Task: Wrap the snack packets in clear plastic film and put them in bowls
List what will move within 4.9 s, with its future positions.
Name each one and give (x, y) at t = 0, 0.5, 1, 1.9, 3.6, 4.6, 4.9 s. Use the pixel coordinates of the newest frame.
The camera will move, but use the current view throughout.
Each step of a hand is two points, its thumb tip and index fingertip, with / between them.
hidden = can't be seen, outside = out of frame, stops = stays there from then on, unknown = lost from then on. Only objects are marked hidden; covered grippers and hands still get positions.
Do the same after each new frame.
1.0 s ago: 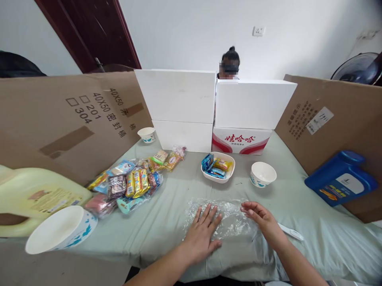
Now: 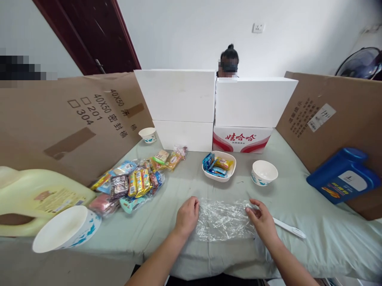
clear plastic film sheet: (224, 220) (225, 219) (225, 219) (222, 220) (237, 238) (233, 220) (233, 219)
left hand: (196, 203)/(198, 206) (201, 204)/(204, 200) (230, 235)/(235, 212) (187, 231)/(192, 234) (234, 247)/(238, 235) (232, 225)/(236, 213) (230, 214)/(233, 200)
right hand: (247, 208)/(249, 201) (252, 211)/(247, 202) (234, 221)/(231, 205) (258, 249)/(254, 248) (247, 279)/(244, 285) (239, 217)/(237, 206) (233, 254)/(230, 238)

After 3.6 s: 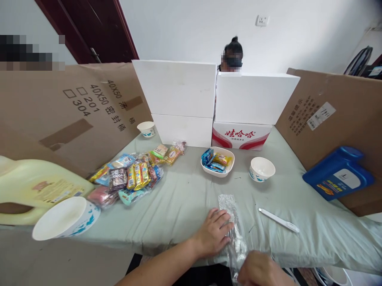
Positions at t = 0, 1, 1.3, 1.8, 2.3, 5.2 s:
clear plastic film sheet: (233, 230) (230, 214) (230, 213) (228, 209) (225, 200) hidden
bundle of yellow snack packets: (138, 176) (138, 176) (138, 176) (138, 176) (138, 176) (165, 181)
white utility knife: (279, 220) (279, 220) (279, 220) (279, 220) (279, 220) (269, 216)
left hand: (230, 239)/(234, 228) (229, 219)/(232, 207) (227, 208)/(230, 195) (224, 214)/(232, 210) (221, 206)/(226, 204) (167, 180)/(162, 176)
right hand: (241, 268)/(238, 274) (236, 211)/(234, 201) (229, 246)/(226, 230) (234, 227)/(227, 226) (228, 199)/(227, 202) (267, 225)/(265, 214)

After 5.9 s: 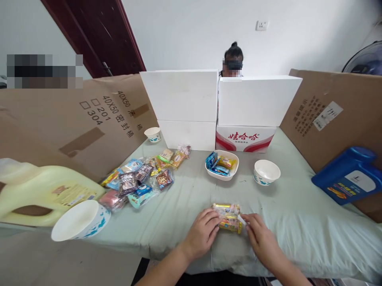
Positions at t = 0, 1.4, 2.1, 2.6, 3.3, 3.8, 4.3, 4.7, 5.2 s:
clear plastic film sheet: (228, 214) (209, 210) (233, 243) (221, 222) (215, 218) (212, 225) (220, 231) (221, 229) (224, 216)
bundle of yellow snack packets: (227, 218) (225, 218) (233, 219) (200, 212) (224, 159) (222, 160) (216, 161) stops
white utility knife: (244, 222) (306, 241) stops
left hand: (215, 227)/(224, 220) (192, 205)/(191, 207) (229, 221)/(229, 214) (195, 219)/(199, 210) (228, 163)/(224, 156) (221, 165)/(221, 163) (199, 213)/(201, 204) (185, 273)/(193, 265) (194, 209)/(196, 212)
right hand: (248, 226)/(240, 217) (238, 216)/(235, 208) (241, 225)/(236, 227) (242, 211)/(231, 202) (240, 209)/(231, 202) (239, 209)/(232, 202) (245, 212)/(243, 202) (264, 271)/(250, 252) (259, 227)/(253, 229)

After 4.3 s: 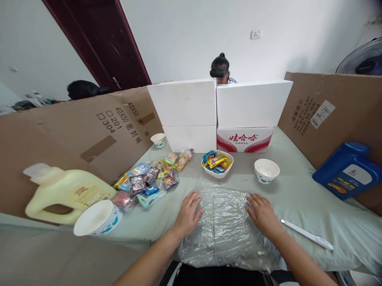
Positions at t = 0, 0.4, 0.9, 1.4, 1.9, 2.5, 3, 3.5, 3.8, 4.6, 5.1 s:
clear plastic film sheet: (223, 226) (224, 225) (226, 212) (227, 207) (228, 208) (229, 210) (229, 203) (227, 202) (233, 202) (236, 226) (233, 220)
left hand: (203, 210)/(205, 202) (191, 265)/(198, 257) (198, 206)/(200, 209) (204, 191)/(205, 188) (222, 214)/(220, 194) (195, 222)/(200, 226) (204, 190)/(205, 191) (224, 203)/(223, 193) (223, 206)/(222, 192) (235, 235)/(237, 231) (220, 221)/(227, 218)
right hand: (246, 208)/(244, 199) (267, 263)/(251, 245) (259, 221)/(254, 224) (254, 202)/(253, 196) (235, 213)/(236, 196) (260, 235)/(256, 233) (255, 202)/(255, 205) (227, 217)/(226, 198) (243, 230)/(245, 205) (248, 244)/(238, 245) (231, 207)/(229, 201)

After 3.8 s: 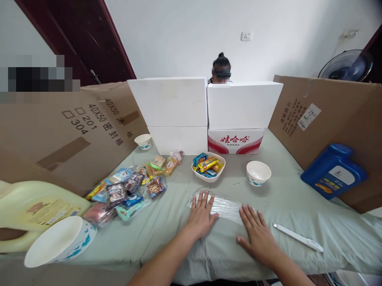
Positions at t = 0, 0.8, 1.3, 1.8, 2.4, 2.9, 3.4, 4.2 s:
clear plastic film sheet: (226, 208) (229, 236) (225, 229) (227, 228) (229, 224) (232, 232) (229, 232) (232, 219)
left hand: (215, 213)/(214, 197) (227, 245)/(230, 240) (212, 231)/(220, 228) (223, 222)/(227, 214) (226, 225)/(229, 208) (235, 237)/(237, 216) (223, 232)/(230, 229) (224, 221)/(229, 216)
right hand: (236, 238)/(238, 211) (242, 257)/(232, 260) (223, 213)/(221, 207) (238, 247)/(230, 225) (232, 272)/(225, 242) (240, 261)/(231, 244) (241, 253)/(232, 247) (239, 216)/(238, 210)

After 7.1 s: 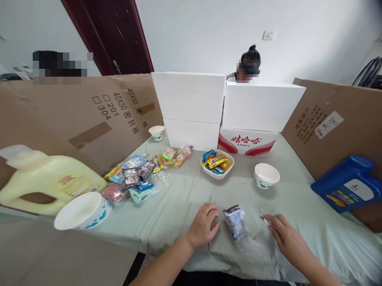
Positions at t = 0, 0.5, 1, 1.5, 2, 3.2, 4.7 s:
white utility knife: (267, 222) (258, 213) (242, 230) (295, 245) (295, 245) (295, 245) hidden
bundle of blue and brown snack packets: (236, 222) (233, 216) (232, 222) (239, 221) (227, 222) (224, 228) (244, 206)
clear plastic film sheet: (238, 226) (236, 215) (234, 223) (244, 224) (212, 213) (230, 223) (225, 218)
left hand: (217, 225)/(220, 221) (233, 224)/(235, 225) (226, 224)/(232, 215) (228, 224)/(234, 218) (189, 218)/(192, 213) (212, 252)/(213, 259) (218, 239)/(222, 214)
right hand: (271, 228)/(264, 221) (259, 215)/(254, 210) (247, 234)/(240, 232) (257, 222)/(255, 212) (235, 232)/(233, 219) (231, 217)/(233, 213) (239, 202)/(241, 200)

